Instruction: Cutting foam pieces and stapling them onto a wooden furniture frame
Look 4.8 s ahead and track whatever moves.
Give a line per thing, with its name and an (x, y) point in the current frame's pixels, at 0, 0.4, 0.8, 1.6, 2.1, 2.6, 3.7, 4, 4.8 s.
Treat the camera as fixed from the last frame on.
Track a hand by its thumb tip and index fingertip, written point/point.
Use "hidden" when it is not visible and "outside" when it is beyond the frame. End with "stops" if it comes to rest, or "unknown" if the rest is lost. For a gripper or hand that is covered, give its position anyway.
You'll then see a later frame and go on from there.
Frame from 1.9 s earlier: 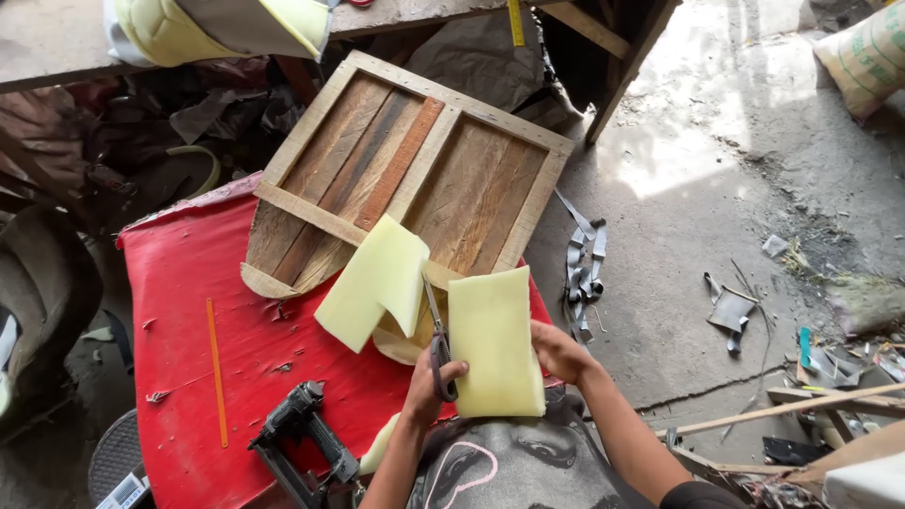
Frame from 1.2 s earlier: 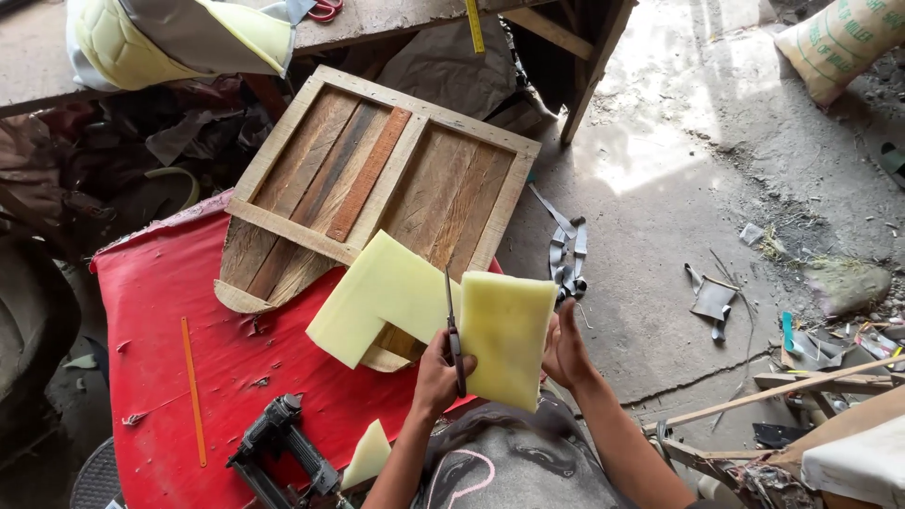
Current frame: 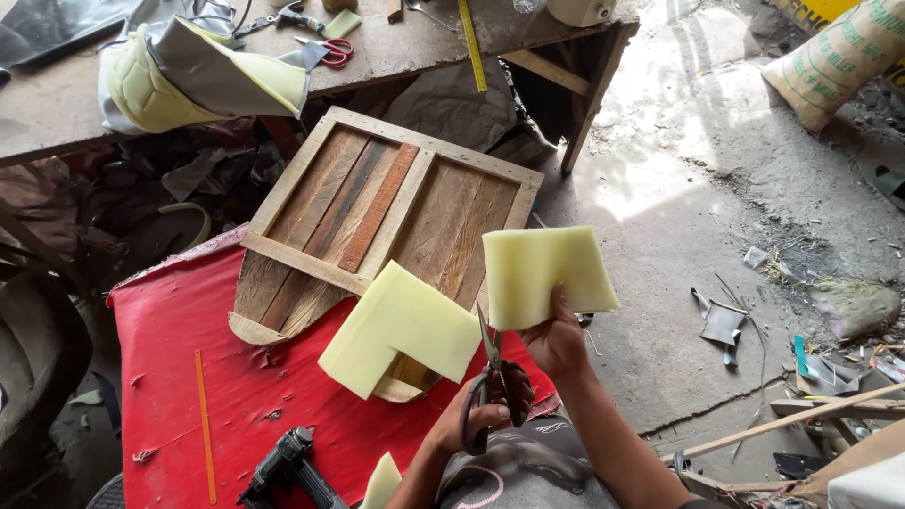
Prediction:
large dark-handled scissors: (493, 375) (484, 374) (468, 370) (452, 390) (395, 415) outside outside (304, 500) (439, 344)
wooden slatted frame: (389, 232) (389, 232) (389, 232) (389, 232) (389, 232) (389, 232) (414, 233) (417, 237) (421, 245)
doubled rectangular yellow foam: (547, 276) (531, 283) (527, 291) (533, 305) (483, 356) (235, 456) (197, 436) stops
large yellow foam sheet: (400, 325) (400, 325) (400, 325) (400, 325) (400, 325) (417, 330) (527, 292) (527, 292) (508, 308)
left hand: (509, 412)/(526, 382) (505, 407)/(513, 382) (490, 403)/(507, 375) (473, 426)/(478, 408) (432, 405)/(408, 398) (231, 488)/outside outside (334, 476)/(325, 486) (468, 355)/(445, 348)
right hand: (562, 285)/(543, 268) (545, 292)/(517, 281) (539, 302)/(520, 296) (546, 314)/(532, 309) (511, 354)/(503, 356) (412, 298)/(421, 274) (396, 294)/(370, 287) (422, 313)/(402, 280) (551, 312)/(558, 301)

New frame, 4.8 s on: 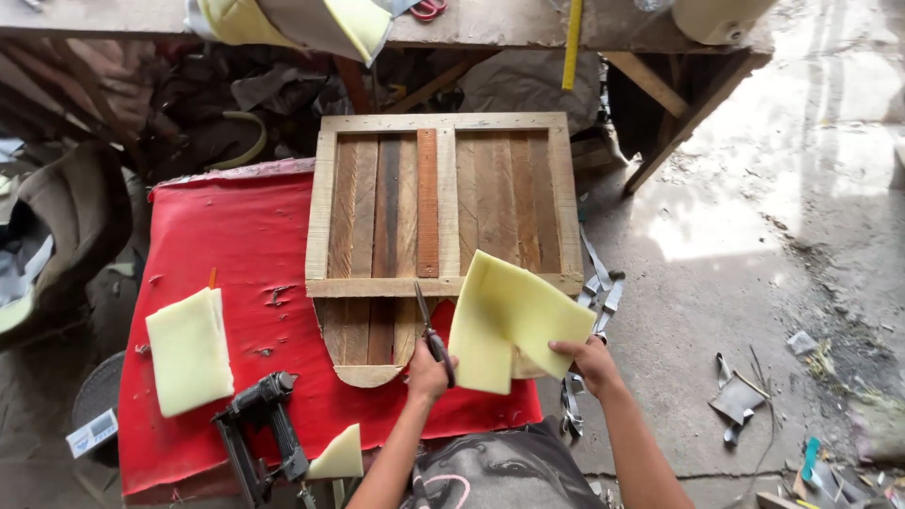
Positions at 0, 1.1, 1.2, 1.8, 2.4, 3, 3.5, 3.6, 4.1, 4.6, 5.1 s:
large dark-handled scissors: (431, 336) (311, 358) (350, 406) (408, 390) (423, 394) (421, 400) (423, 397) stops
large yellow foam sheet: (513, 318) (471, 297) (494, 296) (478, 314) (485, 306) (484, 319) (480, 325) (486, 319) (488, 330) (482, 325) (472, 310)
left hand: (456, 358)/(437, 342) (343, 369)/(338, 355) (371, 417)/(373, 388) (399, 429)/(415, 392) (427, 429)/(432, 400) (418, 436)/(429, 408) (422, 429)/(430, 408) (421, 431)/(428, 408) (421, 437)/(436, 409) (417, 427)/(430, 389) (437, 421)/(446, 389)
right hand: (550, 345)/(562, 335) (497, 311)/(522, 258) (518, 309)/(534, 262) (516, 327)/(514, 283) (511, 327)/(522, 283) (516, 335)/(515, 285) (508, 339)/(510, 285) (511, 334)/(513, 286) (514, 342)/(507, 288) (522, 342)/(519, 285) (510, 339)/(515, 296)

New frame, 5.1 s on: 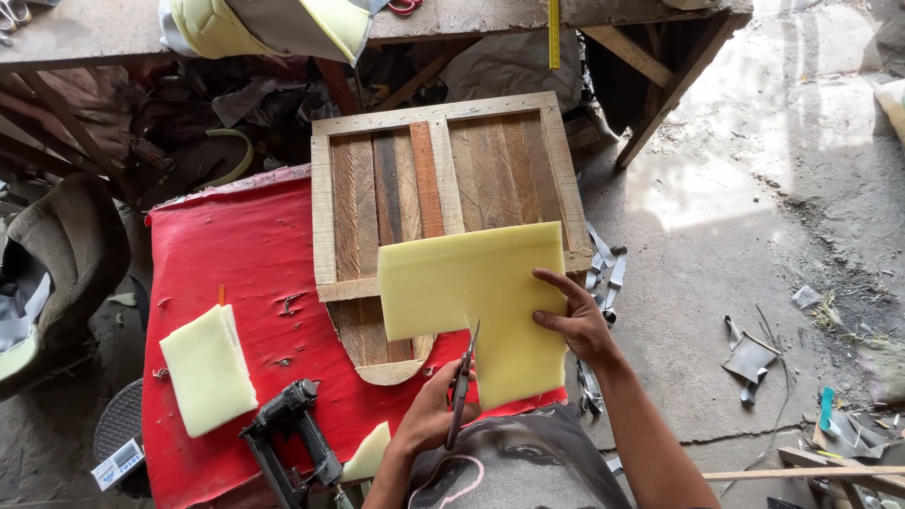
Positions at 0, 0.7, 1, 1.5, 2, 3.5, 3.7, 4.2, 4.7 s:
large dark-handled scissors: (462, 380) (448, 389) (449, 383) (456, 379) (466, 375) (410, 337) (420, 361) (466, 386) (477, 389)
large yellow foam sheet: (488, 297) (516, 319) (498, 320) (507, 318) (498, 320) (502, 329) (523, 327) (531, 354) (533, 358)
left hand: (475, 406)/(479, 374) (446, 406)/(454, 376) (441, 419)/(455, 389) (452, 393)/(454, 392) (468, 397)/(466, 367) (449, 340)/(444, 334) (445, 378)/(442, 348) (463, 411)/(472, 372) (473, 409)/(470, 404)
right hand: (536, 317)/(536, 274) (546, 327)/(527, 289) (539, 331)/(520, 293) (546, 328)/(516, 294) (517, 335)/(512, 287) (510, 328)/(508, 273) (543, 322)/(539, 266) (530, 341)/(506, 296) (531, 348)/(506, 298)

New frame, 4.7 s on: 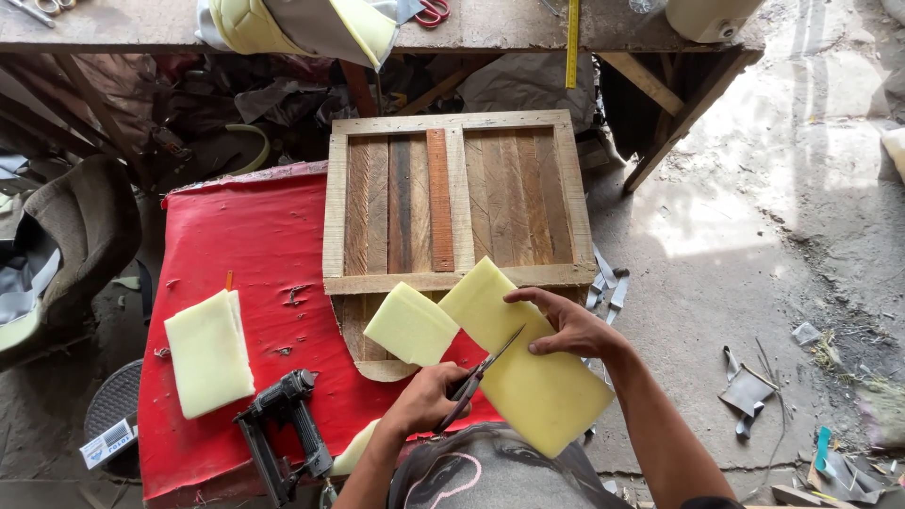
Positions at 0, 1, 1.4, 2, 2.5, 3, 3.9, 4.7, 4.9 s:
large dark-handled scissors: (472, 380) (323, 417) (348, 388) stops
large yellow foam sheet: (529, 361) (571, 368) (578, 384) (556, 355) (586, 406) (606, 412) (623, 487) (647, 501) (664, 490)
medium yellow foam rectangle: (412, 325) (412, 325) (412, 325) (419, 326) (522, 330) (572, 329) (624, 394) (665, 409) (688, 398)
small yellow foam square: hidden (326, 285) (326, 285) (326, 285) (326, 285) (326, 285) (326, 285) (442, 290) (527, 313)
yellow foam triangle: (355, 450) (355, 450) (355, 450) (355, 450) (355, 450) (399, 430) (394, 319) (385, 324) (385, 324)
left hand: (466, 409)/(463, 404) (356, 411)/(342, 423) (368, 397)/(339, 397) (400, 327)/(395, 320) (396, 410)/(382, 396) (411, 449)/(392, 437) (381, 326)/(371, 327) (431, 319)/(429, 318) (506, 330)/(501, 325)
right hand: (528, 350)/(507, 301) (599, 351)/(605, 334) (613, 346)/(604, 345) (540, 335)/(549, 322) (541, 338)/(550, 349) (591, 340)/(594, 343) (640, 411)/(638, 428) (687, 451)/(685, 448) (716, 432)/(714, 436)

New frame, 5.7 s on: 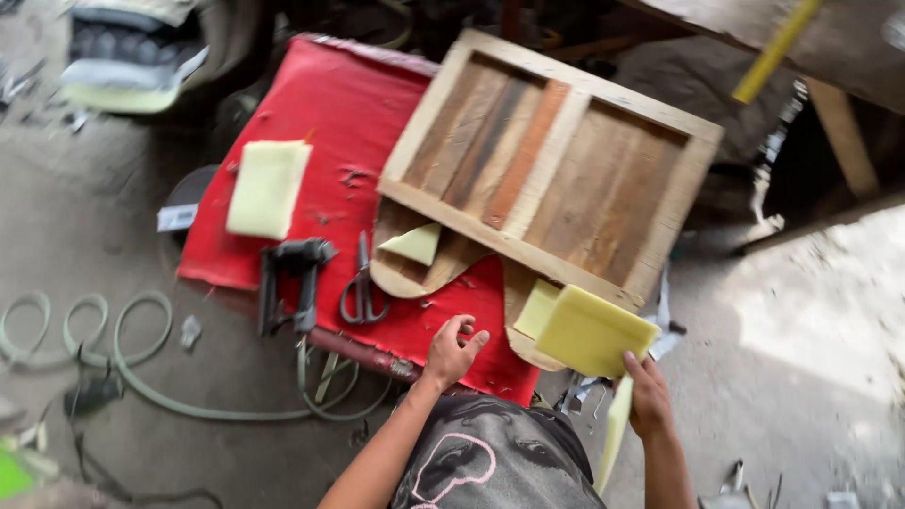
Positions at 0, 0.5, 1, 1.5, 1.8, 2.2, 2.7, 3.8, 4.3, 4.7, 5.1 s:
black pneumatic staple gun: (293, 280) (293, 280) (293, 280) (293, 280) (293, 280) (293, 280) (293, 280) (293, 280) (289, 281) (344, 294) (358, 292)
large yellow foam sheet: (615, 427) (548, 398) (510, 400) (464, 406) (455, 391) (417, 322) stops
medium yellow foam rectangle: (594, 334) (476, 313) (468, 325) (424, 331) (426, 335) (413, 303) (421, 249) (412, 250) stops
left hand: (484, 333)/(473, 323) (442, 339)/(443, 332) (417, 344)/(435, 326) (392, 344)/(395, 338) (399, 355)/(407, 324) (400, 323)/(406, 310) (409, 269)/(411, 261) (344, 263)/(327, 246) (304, 301)/(277, 275) (338, 317)/(329, 320) (355, 311)/(355, 310)
right hand: (629, 354)/(620, 348) (507, 328)/(508, 328) (473, 350)/(483, 291) (432, 335)/(445, 326) (422, 320)/(452, 285) (407, 300)/(450, 261) (409, 254)/(429, 224) (393, 277)/(428, 228) (390, 282)/(428, 228) (391, 279)/(427, 225) (400, 275)/(426, 224)

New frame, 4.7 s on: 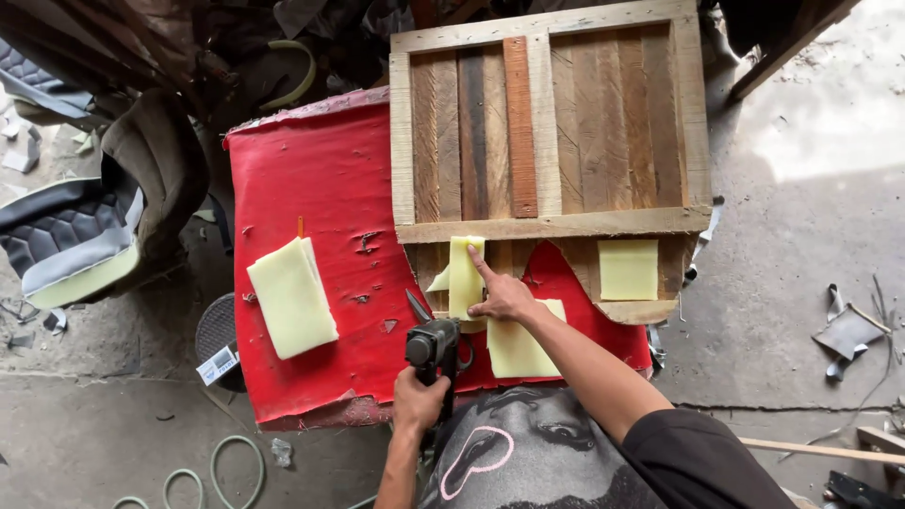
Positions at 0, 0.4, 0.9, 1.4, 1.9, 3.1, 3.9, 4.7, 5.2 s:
black pneumatic staple gun: (431, 353) (446, 344) (451, 343) (427, 295) (440, 258) (456, 250) (392, 338) (397, 351) (397, 351)
large yellow foam sheet: (522, 342) (522, 342) (522, 342) (522, 342) (522, 342) (522, 342) (562, 391) (564, 335) (618, 324)
left hand: (443, 379)/(435, 386) (458, 366)/(454, 364) (462, 367)/(459, 364) (436, 319)/(438, 319) (443, 282)/(446, 284) (454, 277)/(460, 279) (417, 354)/(389, 334) (574, 351)/(525, 297) (622, 310)/(609, 285)
right hand: (467, 315)/(469, 245) (473, 306)/(467, 244) (473, 303)/(467, 244) (472, 297)/(470, 249) (472, 295)/(469, 247) (474, 295)/(489, 246) (578, 418)/(554, 385) (577, 348)/(582, 322) (630, 335)/(648, 274)

